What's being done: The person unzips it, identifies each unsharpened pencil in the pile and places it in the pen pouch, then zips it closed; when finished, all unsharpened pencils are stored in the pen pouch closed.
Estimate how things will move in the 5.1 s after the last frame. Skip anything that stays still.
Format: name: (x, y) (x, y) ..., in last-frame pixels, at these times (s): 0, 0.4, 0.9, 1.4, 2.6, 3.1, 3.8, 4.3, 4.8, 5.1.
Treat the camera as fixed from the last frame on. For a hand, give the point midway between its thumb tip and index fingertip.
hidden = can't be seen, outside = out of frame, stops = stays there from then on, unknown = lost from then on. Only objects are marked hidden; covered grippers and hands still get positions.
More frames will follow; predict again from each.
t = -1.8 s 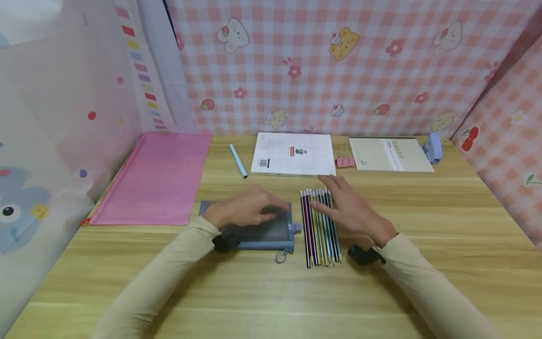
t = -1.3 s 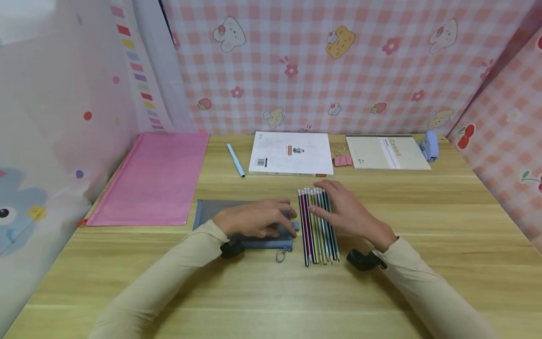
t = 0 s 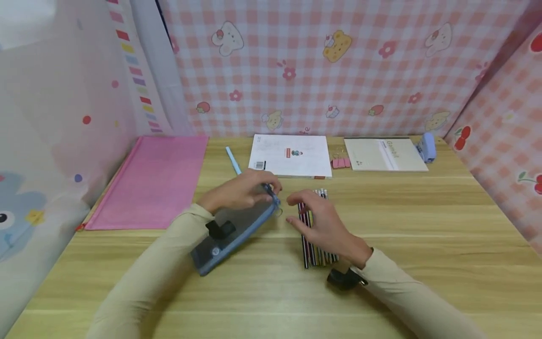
blue mesh zipper pen pouch: (237, 226) (240, 230) (241, 233) (247, 215) (241, 205) (253, 206) (261, 206) (252, 210) (251, 215) (251, 215)
left hand: (274, 196) (267, 179) (272, 176) (260, 157) (246, 147) (254, 149) (262, 177) (256, 184) (257, 189) (257, 190)
right hand: (285, 209) (274, 193) (270, 195) (267, 209) (263, 246) (273, 242) (270, 241) (281, 237) (295, 215) (289, 219)

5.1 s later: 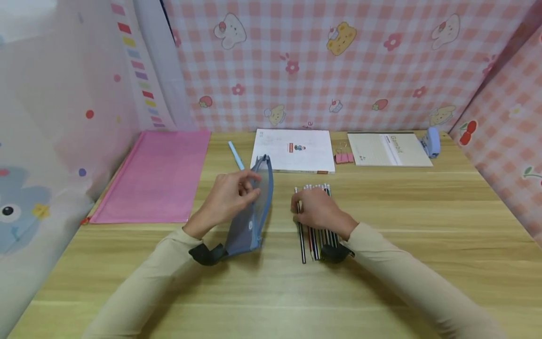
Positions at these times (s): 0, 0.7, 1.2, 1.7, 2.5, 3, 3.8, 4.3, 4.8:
dark blue striped unsharpened pencil: (300, 226) (300, 223) (287, 184) (276, 185) hidden hidden hidden hidden hidden
red sharpened pencil: (309, 235) (309, 235) (309, 235) (309, 235) (309, 235) (309, 235) (303, 222) (297, 222) (297, 222)
dark blue striped unsharpened pencil: (313, 236) (313, 236) (313, 236) (313, 236) (313, 236) (313, 236) (311, 228) (308, 225) (299, 197)
right hand: (292, 214) (288, 209) (283, 170) (272, 179) (273, 185) (296, 195) (300, 215) (297, 213) (291, 184)

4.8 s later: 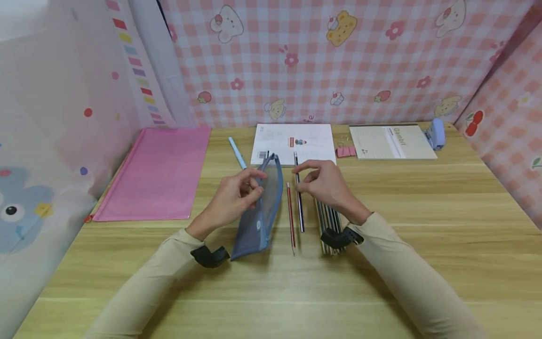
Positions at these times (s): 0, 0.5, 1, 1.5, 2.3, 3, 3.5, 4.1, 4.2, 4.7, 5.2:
dark blue striped unsharpened pencil: (299, 193) (278, 180) (275, 182) (267, 179) hidden hidden hidden hidden hidden hidden hidden
yellow unsharpened pencil: (319, 227) (319, 227) (319, 227) (319, 227) (319, 227) (319, 227) (314, 219) (307, 219) (303, 215) (288, 186) (279, 174)
right hand: (291, 180) (276, 166) (273, 170) (266, 184) (296, 182) (306, 208) (307, 210) (298, 209) (297, 204) (284, 173) (277, 166)

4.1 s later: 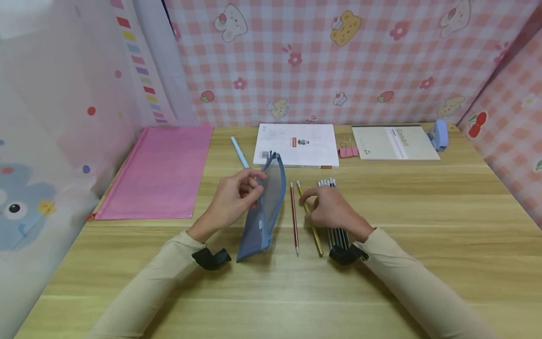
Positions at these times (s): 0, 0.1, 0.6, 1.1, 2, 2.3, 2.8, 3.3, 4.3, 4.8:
yellow unsharpened pencil: (310, 219) (307, 215) (292, 186) (283, 174) (270, 183) hidden hidden hidden hidden hidden
teal sharpened pencil: (328, 233) (328, 233) (328, 233) (328, 233) (328, 233) (328, 229) (328, 221) (320, 222) stops
yellow unsharpened pencil: (332, 234) (332, 234) (332, 234) (332, 234) (332, 234) (332, 234) (332, 234) (332, 234) (328, 220) (303, 190)
right hand: (301, 209) (300, 204) (288, 173) (281, 165) (269, 194) (287, 189) (315, 205) (320, 207) (314, 205) (296, 174)

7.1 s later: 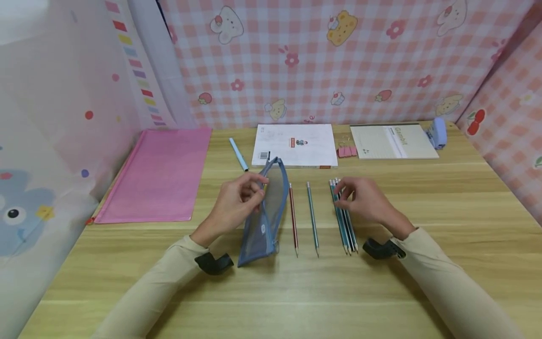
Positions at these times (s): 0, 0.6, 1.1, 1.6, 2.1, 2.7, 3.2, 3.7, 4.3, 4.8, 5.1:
teal sharpened pencil: (339, 218) (339, 218) (331, 218) (319, 199) stops
black striped unsharpened pencil: (347, 220) (347, 220) (345, 217) (342, 216) (314, 194) (287, 193) (283, 192) hidden hidden hidden hidden
teal sharpened pencil: (351, 223) (351, 223) (353, 186) (363, 215) stops
left hand: (266, 186) (266, 187) (267, 188) (266, 187) (268, 188) (268, 188) (269, 187) (266, 186) (264, 185) (266, 186) (271, 209)
right hand: (332, 199) (336, 205) (333, 208) (328, 206) (306, 184) (280, 179) (273, 193) (281, 207) (274, 242) (279, 234) (276, 233)

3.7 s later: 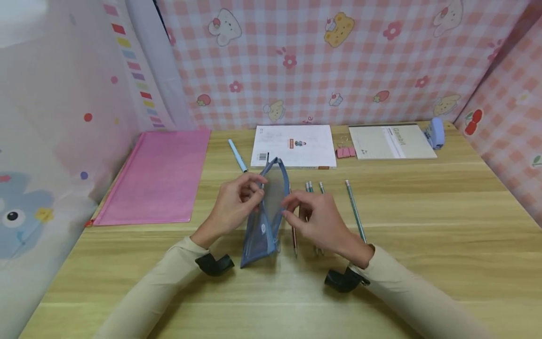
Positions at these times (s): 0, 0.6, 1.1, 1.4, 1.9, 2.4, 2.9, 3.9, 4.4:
blue mesh zipper pen pouch: (264, 215) (265, 213) (265, 213) (268, 210) (267, 201) (266, 199) (267, 195) (252, 207) (245, 199)
left hand: (265, 187) (263, 186) (265, 187) (270, 209) (266, 237) (259, 239) (256, 236) (220, 236) (195, 216)
right hand: (280, 208) (272, 242) (277, 234) (275, 233) (272, 224) (268, 207) (261, 231) (288, 177) (292, 192)

